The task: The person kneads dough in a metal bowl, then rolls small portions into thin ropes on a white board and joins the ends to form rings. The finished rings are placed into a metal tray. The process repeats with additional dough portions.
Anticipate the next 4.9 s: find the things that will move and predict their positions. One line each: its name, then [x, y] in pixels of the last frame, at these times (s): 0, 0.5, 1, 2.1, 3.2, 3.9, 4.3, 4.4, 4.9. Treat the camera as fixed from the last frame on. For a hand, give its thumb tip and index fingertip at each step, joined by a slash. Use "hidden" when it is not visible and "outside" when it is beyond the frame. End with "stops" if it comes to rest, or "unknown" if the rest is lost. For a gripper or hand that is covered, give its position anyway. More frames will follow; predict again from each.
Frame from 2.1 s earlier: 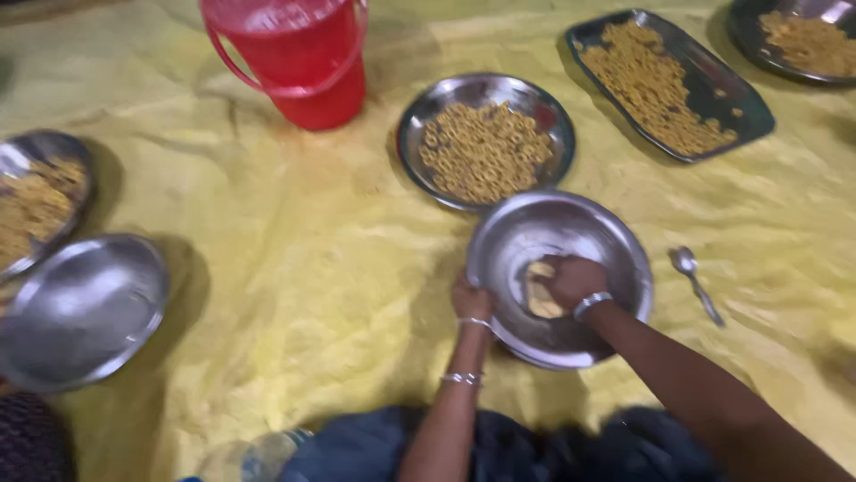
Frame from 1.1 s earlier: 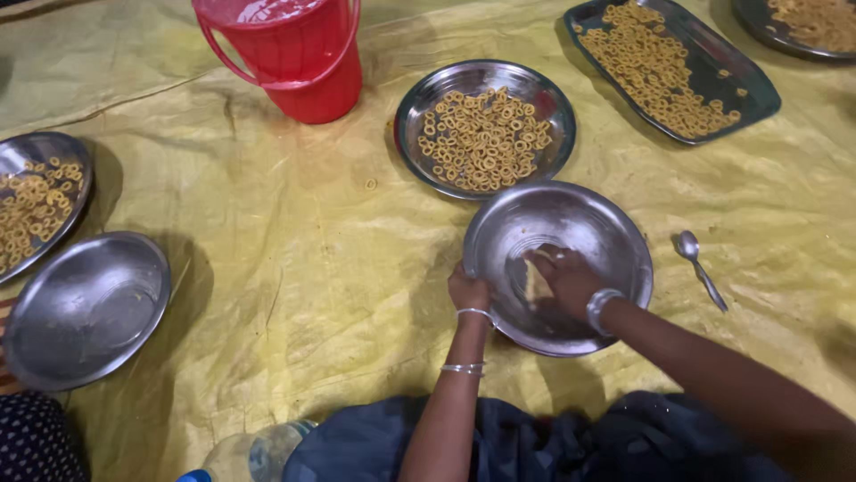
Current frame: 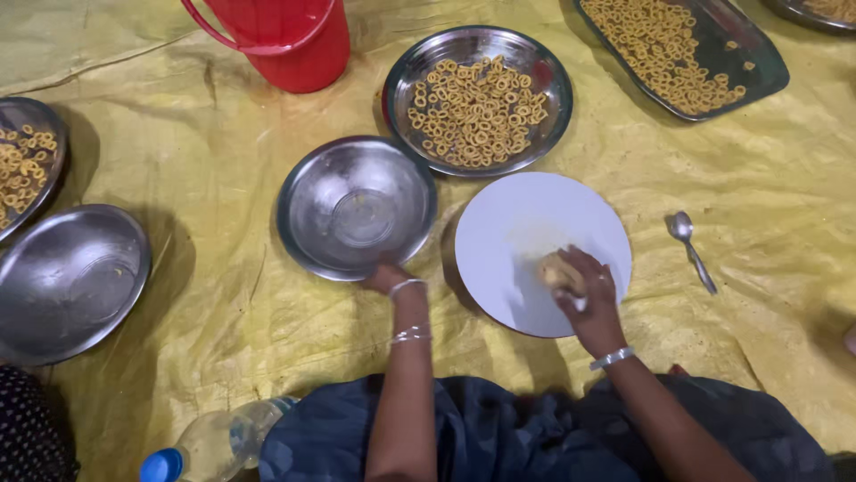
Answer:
steel mixing bowl: [357, 209] [356, 246] stops
main piece of yellow dough: [560, 274] [556, 210] [564, 282] [552, 215] [573, 388] [533, 322] [538, 318] [533, 321] [516, 304]
left hand: [372, 253]/[366, 251] [479, 279]/[477, 247] [481, 287]/[479, 248] [503, 290]/[494, 285] outside/[494, 475] [515, 373]/[506, 322] [531, 355]/[517, 288] [539, 346]/[520, 278] [517, 327]/[508, 299]
right hand: [550, 292]/[563, 253] [534, 167]/[579, 123] [532, 346]/[549, 281] [547, 225]/[573, 184] outside [558, 372]/[568, 309] [542, 344]/[529, 289] [537, 344]/[523, 289] [535, 308]/[528, 284]

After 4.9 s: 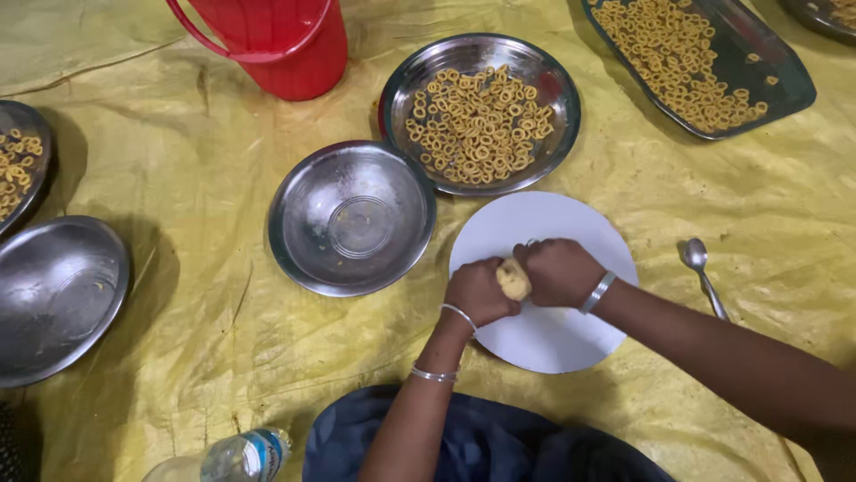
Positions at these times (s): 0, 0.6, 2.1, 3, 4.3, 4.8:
main piece of yellow dough: [512, 278] [504, 275] [509, 268] [506, 291] [556, 253] [556, 236]
smaller yellow dough lump: hidden hidden hidden [461, 262] [331, 247] [331, 247]
left hand: [513, 302]/[504, 273] [464, 254]/[474, 233] [514, 246]/[493, 253] [420, 221]/[434, 240] [488, 302]/[473, 245] [487, 301]/[476, 244]
right hand: [532, 283]/[525, 258] [525, 263]/[525, 310] [507, 292]/[517, 256] [505, 301]/[502, 310] [520, 240]/[553, 191] [520, 214]/[556, 176]

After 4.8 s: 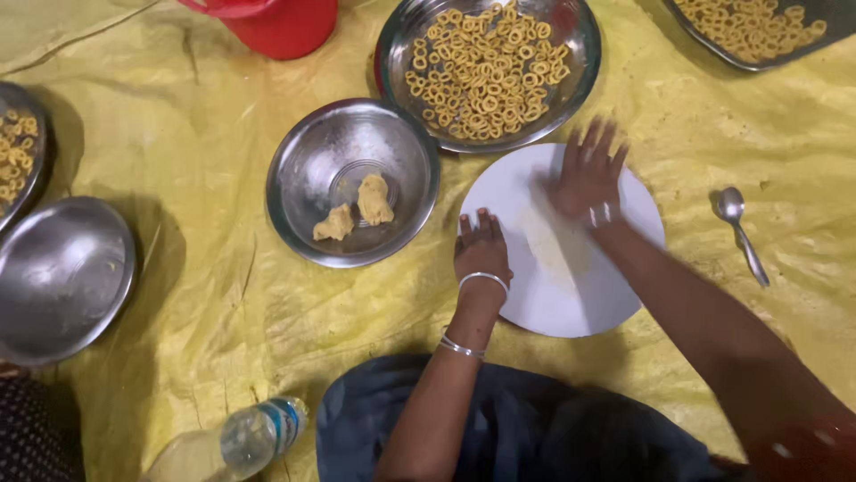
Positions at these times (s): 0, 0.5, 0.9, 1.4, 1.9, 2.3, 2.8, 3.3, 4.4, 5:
main piece of yellow dough: [579, 201] [578, 275] [589, 195] [588, 260] [587, 227] [574, 250] [568, 257] [565, 205] [532, 228] [569, 226]
left hand: [506, 276]/[490, 216] [509, 276]/[487, 213] [508, 278]/[489, 216] [506, 276]/[485, 213] [507, 274]/[491, 213] [509, 275]/[490, 213] [511, 274]/[493, 213] [506, 259]/[492, 211] [512, 244]/[498, 232] [511, 226]/[499, 211]
right hand: [537, 179]/[577, 132] [531, 335]/[549, 271] [524, 168]/[549, 120] [520, 290]/[525, 231] [516, 233]/[526, 177] [523, 252]/[544, 196] [519, 250]/[519, 214] [605, 209]/[615, 178] [546, 237]/[546, 228] [546, 227]/[541, 187]

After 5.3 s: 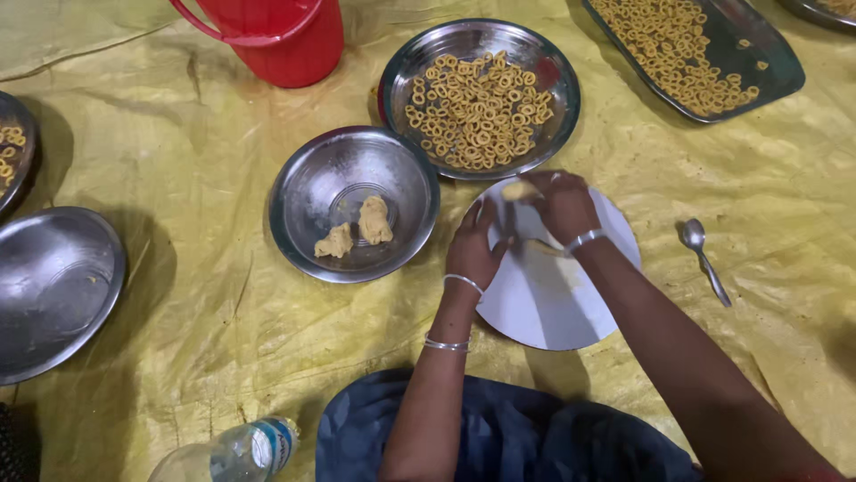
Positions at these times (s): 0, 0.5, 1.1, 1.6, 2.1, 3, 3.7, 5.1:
main piece of yellow dough: [546, 248] [545, 254] [545, 287] [553, 254] [555, 236] [542, 281] [540, 277] [544, 274]
left hand: [512, 248]/[486, 202] [505, 292]/[481, 223] [497, 304]/[482, 224] [500, 301]/[481, 223] [499, 302]/[483, 224] [494, 298]/[477, 223] [480, 280]/[468, 227] [469, 260]/[457, 232]
right hand: [527, 207]/[519, 183] [520, 281]/[543, 233] [505, 346]/[518, 287] [510, 276]/[545, 230] [552, 226]/[590, 185] [528, 308]/[559, 259] [492, 314]/[511, 265] [479, 309]/[503, 250]

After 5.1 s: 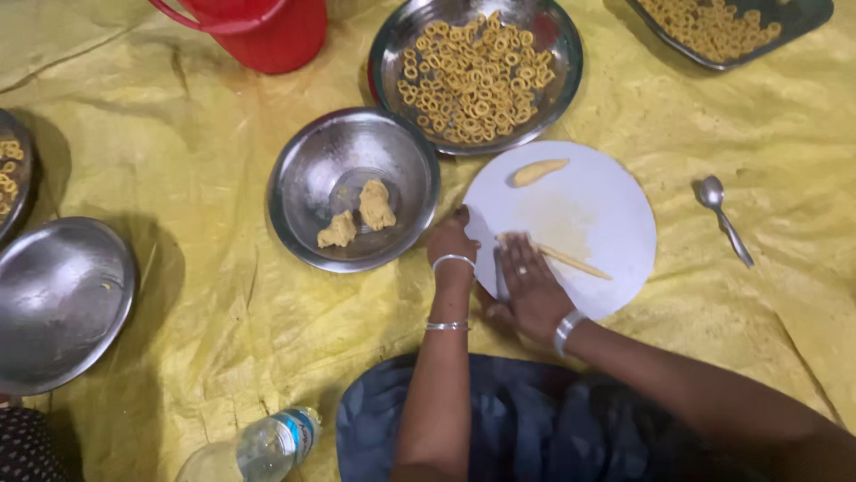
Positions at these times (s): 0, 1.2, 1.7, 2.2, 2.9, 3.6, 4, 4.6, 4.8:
main piece of yellow dough: [555, 256] [560, 253] [559, 265] [558, 263] [559, 247] [546, 276] [549, 256] [564, 243] [552, 273]
left hand: [478, 245]/[463, 216] [480, 245]/[467, 210] [483, 245]/[469, 209] [473, 241]/[469, 210] [473, 239]/[468, 208] [476, 242]/[468, 206] [456, 238]/[469, 208] stops
right hand: [490, 294]/[512, 233] [487, 292]/[506, 239] [488, 306]/[506, 254] [493, 299]/[501, 247] [484, 278]/[496, 224] [498, 318]/[517, 260] [505, 282]/[534, 224] [530, 269]/[570, 211] [530, 312]/[554, 252]

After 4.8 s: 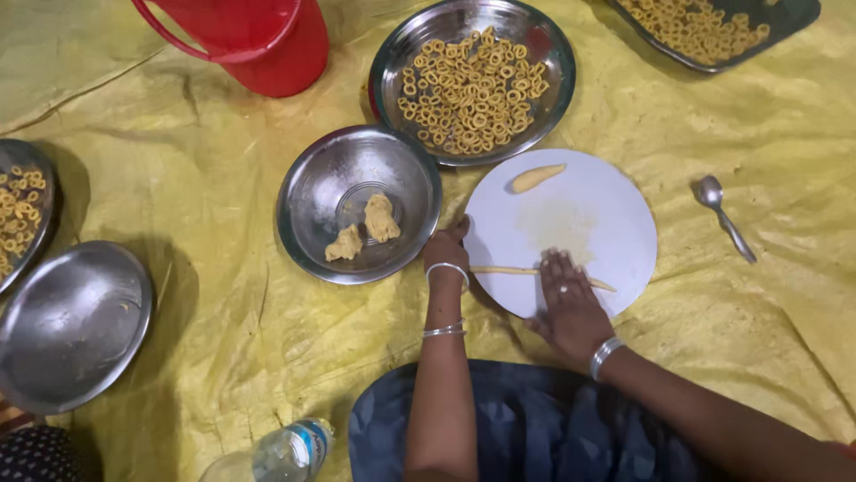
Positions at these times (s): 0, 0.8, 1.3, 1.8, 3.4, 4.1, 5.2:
main piece of yellow dough: [540, 273] [529, 272] [541, 317] [541, 317] [541, 317] [567, 275] [566, 224]
left hand: [456, 245]/[467, 217] [458, 240]/[461, 222] [462, 261]/[465, 243] [360, 477]/[330, 432] [643, 475]/[639, 451] [568, 380]/[567, 372] [507, 233]/[522, 206]
right hand: [528, 316]/[547, 256] [525, 300]/[544, 241] [759, 327]/[768, 287] outside outside [616, 285]/[610, 248] [562, 292]/[586, 239]

